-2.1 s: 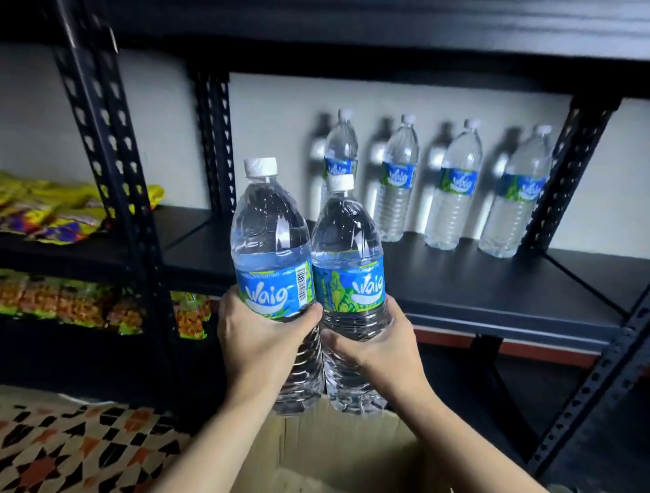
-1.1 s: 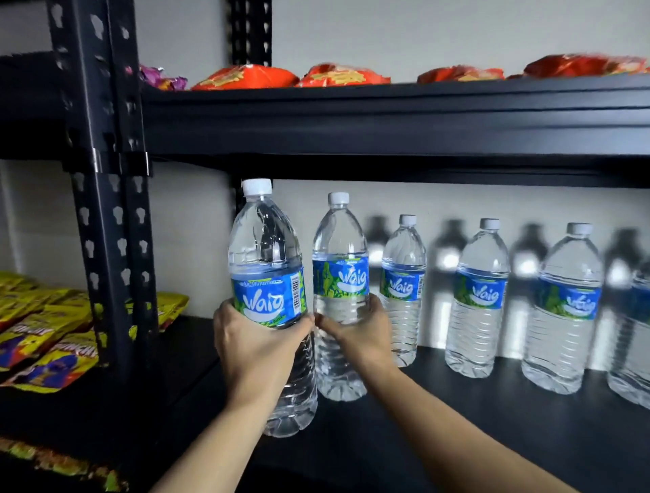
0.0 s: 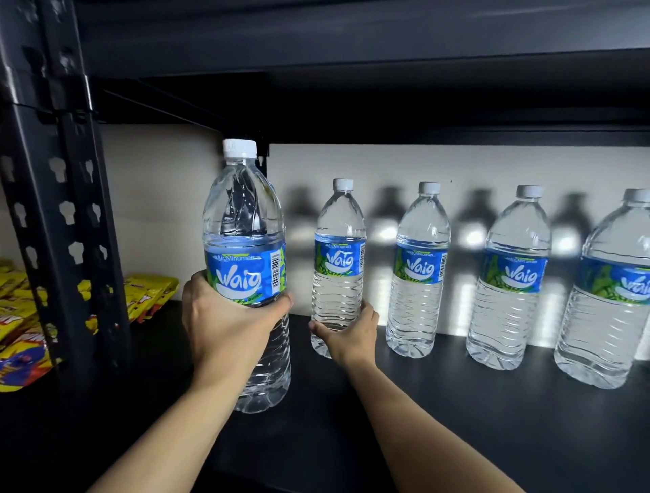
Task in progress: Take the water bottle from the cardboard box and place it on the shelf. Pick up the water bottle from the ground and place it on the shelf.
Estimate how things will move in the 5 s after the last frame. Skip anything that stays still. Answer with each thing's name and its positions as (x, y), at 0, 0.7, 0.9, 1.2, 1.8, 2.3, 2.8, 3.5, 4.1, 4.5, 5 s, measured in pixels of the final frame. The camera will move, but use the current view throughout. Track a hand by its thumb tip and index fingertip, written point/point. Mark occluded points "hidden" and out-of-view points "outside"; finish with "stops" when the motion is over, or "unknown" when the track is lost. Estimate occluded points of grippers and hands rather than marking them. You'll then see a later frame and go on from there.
clear water bottle with blue label: (248, 278) (254, 279) (267, 276) (275, 260) (264, 268) (269, 259) (270, 259) (270, 258) (275, 260) (275, 260) hidden
left hand: (291, 293)/(232, 280) (293, 295)/(238, 280) (302, 292)/(250, 276) (302, 275)/(258, 258) (293, 318)/(246, 292) (290, 331)/(260, 314) (293, 325)/(258, 310) (292, 327)/(260, 308) (279, 356)/(244, 343) outside outside
right hand: (311, 324)/(356, 301) (330, 349)/(352, 337) (339, 365)/(362, 343) (340, 364)/(361, 340) (340, 365)/(359, 341) (340, 364)/(360, 341) (340, 363)/(359, 341) (340, 363)/(359, 346) (365, 376)/(370, 384) outside outside

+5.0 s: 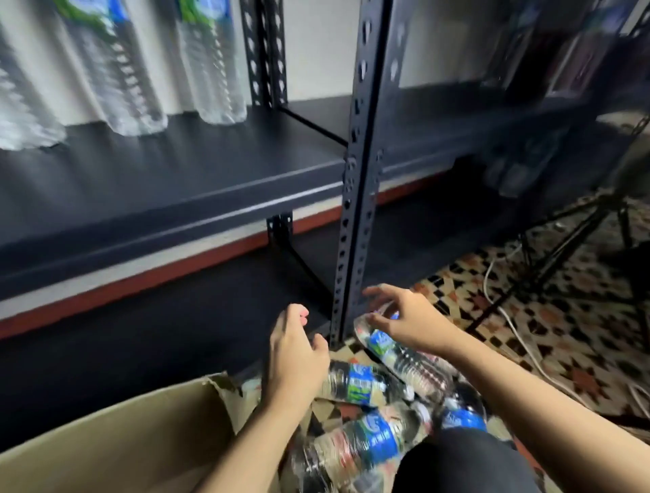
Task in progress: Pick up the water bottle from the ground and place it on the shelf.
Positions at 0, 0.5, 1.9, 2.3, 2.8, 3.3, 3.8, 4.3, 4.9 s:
clear water bottle with blue label: (357, 444) (356, 449) (404, 455) (410, 460) (396, 450) (406, 441) (450, 334) (430, 25) outside
clear water bottle with blue label: (353, 384) (351, 378) (363, 409) (348, 403) (354, 418) (353, 412) (378, 315) (194, 16) outside
left hand: (316, 333)/(310, 316) (347, 390)/(347, 351) (384, 423)/(342, 385) (370, 409)/(344, 388) (374, 428)/(338, 394) (370, 423)/(346, 395) (396, 340)/(369, 305) (333, 146)/(227, 97) outside
right hand: (368, 324)/(362, 300) (377, 410)/(429, 422) (376, 431)/(437, 433) (389, 437)/(428, 449) (372, 431)/(419, 438) (385, 435)/(419, 437) (416, 346)/(457, 328) (313, 182)/(404, 108) outside

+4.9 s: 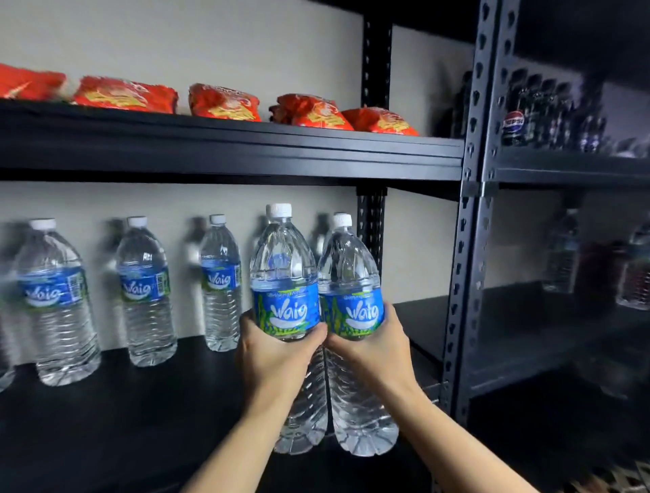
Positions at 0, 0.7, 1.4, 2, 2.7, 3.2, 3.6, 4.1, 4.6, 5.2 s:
clear water bottle with blue label: (354, 330) (356, 279) (358, 287) stops
clear water bottle with blue label: (288, 325) (286, 299) (292, 301) (296, 301) (300, 294) (300, 295) (295, 296) (291, 293) stops
left hand: (325, 325)/(274, 313) (318, 299)/(277, 287) (322, 305)/(286, 291) (326, 302)/(288, 290) (327, 294)/(291, 284) (325, 293)/(290, 287) (322, 307)/(285, 291) (315, 331)/(290, 323) (317, 333)/(292, 328) (321, 337)/(288, 331)
right hand: (321, 335)/(358, 305) (336, 281)/(364, 266) (339, 321)/(364, 309) (337, 319)/(363, 306) (352, 350)/(374, 336) stops

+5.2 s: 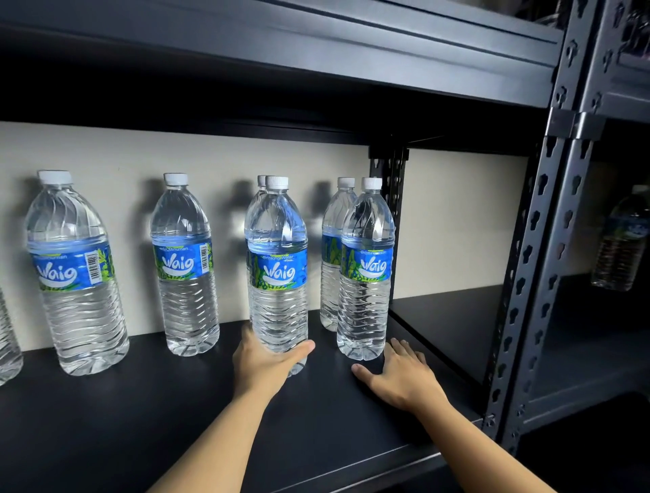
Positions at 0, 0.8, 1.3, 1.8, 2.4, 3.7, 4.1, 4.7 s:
left hand: (314, 343)/(273, 331) (285, 435)/(280, 424) outside outside outside outside outside outside
right hand: (354, 363)/(382, 337) (408, 436)/(396, 414) outside outside outside outside outside outside

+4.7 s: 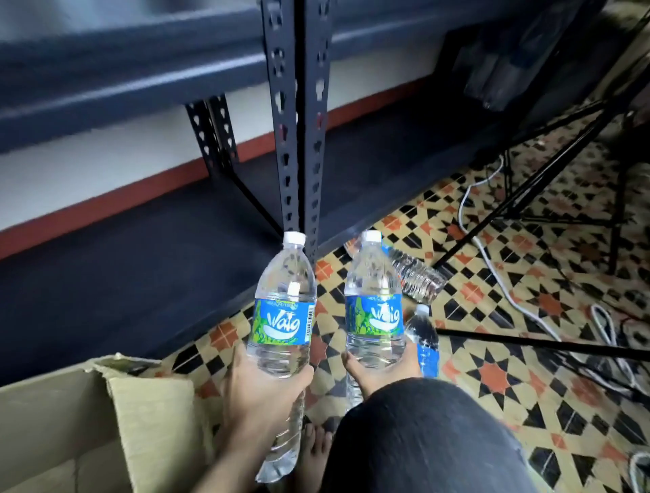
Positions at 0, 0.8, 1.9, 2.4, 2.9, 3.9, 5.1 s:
clear water bottle with blue label: (374, 325) hidden hidden hidden outside outside outside

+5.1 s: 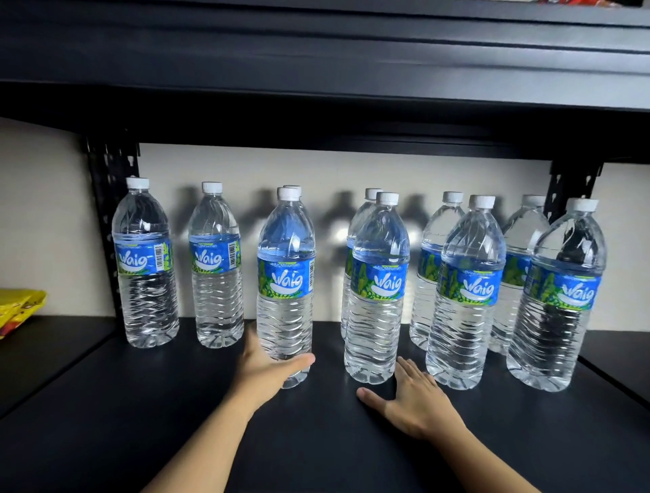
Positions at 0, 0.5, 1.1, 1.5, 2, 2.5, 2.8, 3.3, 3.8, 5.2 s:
left hand: (310, 361)/(276, 326) (312, 354)/(282, 328) (312, 358)/(294, 340) (317, 357)/(286, 331) (303, 383)/(250, 357) outside outside outside outside outside
right hand: (359, 390)/(392, 352) (360, 389)/(391, 351) (359, 389)/(391, 351) (360, 388)/(392, 352) (381, 403)/(402, 383) outside outside outside outside outside

